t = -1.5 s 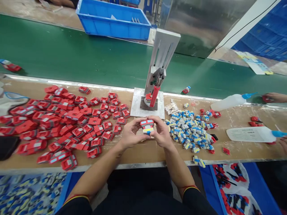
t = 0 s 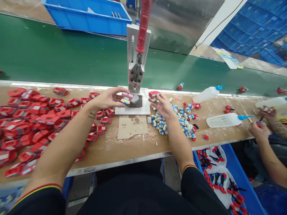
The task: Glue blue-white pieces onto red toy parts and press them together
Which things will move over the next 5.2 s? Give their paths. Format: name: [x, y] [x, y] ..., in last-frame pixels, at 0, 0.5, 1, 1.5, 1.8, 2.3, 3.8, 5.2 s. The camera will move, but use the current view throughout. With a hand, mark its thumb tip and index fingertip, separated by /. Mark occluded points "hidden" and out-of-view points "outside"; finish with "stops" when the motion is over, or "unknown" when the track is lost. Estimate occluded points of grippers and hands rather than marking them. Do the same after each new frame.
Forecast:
red toy with blue-white piece attached: [127, 98] [128, 92] [134, 94] stops
red toy with blue-white piece attached: [154, 96] [152, 85] [183, 89] stops
red press lever handle: [144, 25] [144, 25] [146, 52] [138, 87] [142, 85] [146, 86] [142, 89] [136, 92]
left hand: [126, 106]/[129, 94] [130, 99]/[125, 89] [135, 100]/[132, 93] [136, 100]/[133, 92] [136, 99]/[136, 92] [137, 99]/[137, 93] [137, 98]/[136, 93] [102, 106]/[111, 103]
right hand: [154, 93]/[153, 92] [152, 80]/[153, 74] outside/[129, 12] [126, 112]/[124, 108] [124, 118]/[136, 111] [136, 115]/[144, 115] [128, 110]/[139, 113] [142, 122]/[140, 125]

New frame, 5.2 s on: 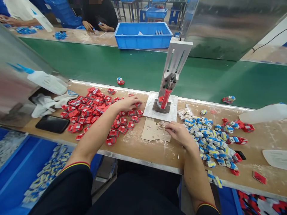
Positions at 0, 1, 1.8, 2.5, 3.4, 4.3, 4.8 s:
red toy part: [137, 105] [150, 114] [157, 125] [157, 124] [155, 121] [155, 121] [152, 118]
cotton swab: hidden [161, 124] [164, 124] [165, 124] [165, 123] [164, 124] [167, 127]
left hand: [134, 106]/[142, 104] [152, 118]/[152, 111] [160, 130]/[160, 123] [158, 129]/[159, 123] [156, 125]/[158, 119] [155, 125]/[158, 120] [154, 122]/[153, 115]
right hand: [166, 128]/[164, 130] [162, 124]/[163, 126] [167, 123]/[171, 127] [168, 123]/[172, 128] [170, 123]/[174, 128] [168, 123]/[172, 127] [170, 125]/[171, 124]

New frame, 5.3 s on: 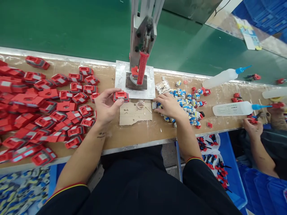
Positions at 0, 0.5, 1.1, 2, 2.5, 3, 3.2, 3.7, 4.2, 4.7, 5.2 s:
red toy part: [121, 96] [127, 101] [127, 103] [133, 106] [134, 110] [134, 111] [133, 113] [132, 114] [132, 114] [134, 105] [120, 63]
blue-white toy piece: [156, 105] [160, 96] [142, 103] [136, 114] [135, 118] [134, 121] [134, 121] [133, 121] [133, 124] [135, 113] [124, 70]
left hand: [125, 99]/[120, 91] [130, 105]/[129, 97] [134, 108]/[128, 100] [140, 126]/[136, 101] [137, 128]/[133, 103] [136, 133]/[130, 106] [142, 130]/[133, 104] [143, 126]/[135, 110] [136, 139]/[127, 112] [139, 122]/[131, 103] [132, 73]/[114, 62]
right hand: [155, 108]/[153, 102] [157, 104]/[154, 90] [140, 107]/[139, 99] [134, 119]/[132, 98] [133, 127]/[131, 103] [130, 127]/[132, 108] [131, 118]/[129, 109] [128, 121]/[128, 111] [134, 125]/[133, 105] [138, 112]/[134, 96] [134, 94]/[131, 86]

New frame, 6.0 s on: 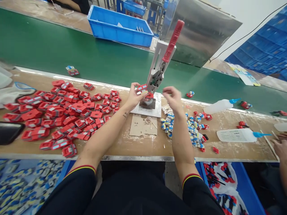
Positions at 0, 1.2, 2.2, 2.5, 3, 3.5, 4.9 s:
red toy with blue-white piece attached: [149, 96] [178, 99] [200, 96] stops
red press lever handle: [173, 41] [173, 41] [165, 74] [163, 84] [156, 97] [153, 95] [153, 94]
red toy part: [142, 88] [140, 97] [149, 97] stops
left hand: [149, 94]/[138, 87] [144, 103]/[141, 93] [149, 102]/[150, 94] [150, 102]/[151, 94] [150, 101]/[152, 95] [149, 102]/[152, 94] [139, 118]/[140, 115]
right hand: [160, 91]/[160, 88] [178, 100]/[173, 93] unknown

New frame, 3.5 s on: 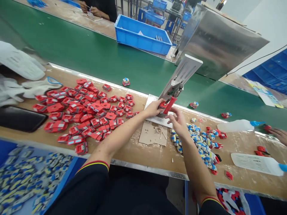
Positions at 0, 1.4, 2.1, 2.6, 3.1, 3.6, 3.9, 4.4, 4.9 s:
red toy part: hidden [158, 125] [140, 140] [135, 139] [138, 139] [138, 139] [137, 146] [141, 151] [137, 155]
small blade tool: hidden hidden hidden hidden hidden hidden hidden [168, 159] [149, 154]
left hand: [162, 111]/[166, 103] [153, 127]/[155, 125] [136, 143]/[138, 140] [134, 142]/[131, 140] [137, 141]/[135, 139] [138, 144]/[134, 144] [137, 152]/[135, 156] [141, 161]/[136, 149] [135, 146]/[141, 148]
right hand: [168, 114]/[169, 109] [179, 128]/[178, 131] [209, 177]/[213, 175] [185, 156]/[200, 152] [188, 128]/[183, 126] [183, 123]/[181, 124] [191, 123]/[190, 125] [166, 160]/[168, 160] [150, 156]/[149, 159]

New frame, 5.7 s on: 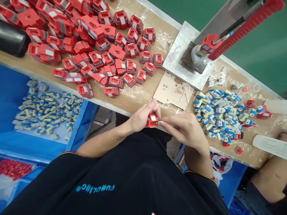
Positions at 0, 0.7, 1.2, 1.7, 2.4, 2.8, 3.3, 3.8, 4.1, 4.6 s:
red toy part: [152, 121] [148, 151] [147, 161] [146, 161] [146, 161] [146, 161] [147, 165] [147, 165] [146, 163] [146, 149]
small blade tool: [160, 122] [154, 153] [151, 165] [151, 164] [152, 164] [152, 165] [150, 165] [150, 165] [151, 165] [170, 138]
left hand: [162, 95]/[157, 122] [159, 131]/[151, 153] [157, 143]/[149, 161] [157, 145]/[149, 161] [158, 144]/[149, 160] [157, 144]/[149, 159] [156, 153]/[150, 160] [157, 151]/[148, 161] [156, 149]/[150, 161] [154, 138]/[151, 147]
right hand: [160, 123]/[157, 126] [154, 154]/[157, 155] [152, 166]/[153, 163] [153, 164]/[154, 165] [153, 164]/[156, 167] [151, 165]/[155, 166] [151, 166]/[157, 169] [151, 167]/[157, 168] [153, 165]/[159, 169] [169, 137]/[169, 148]

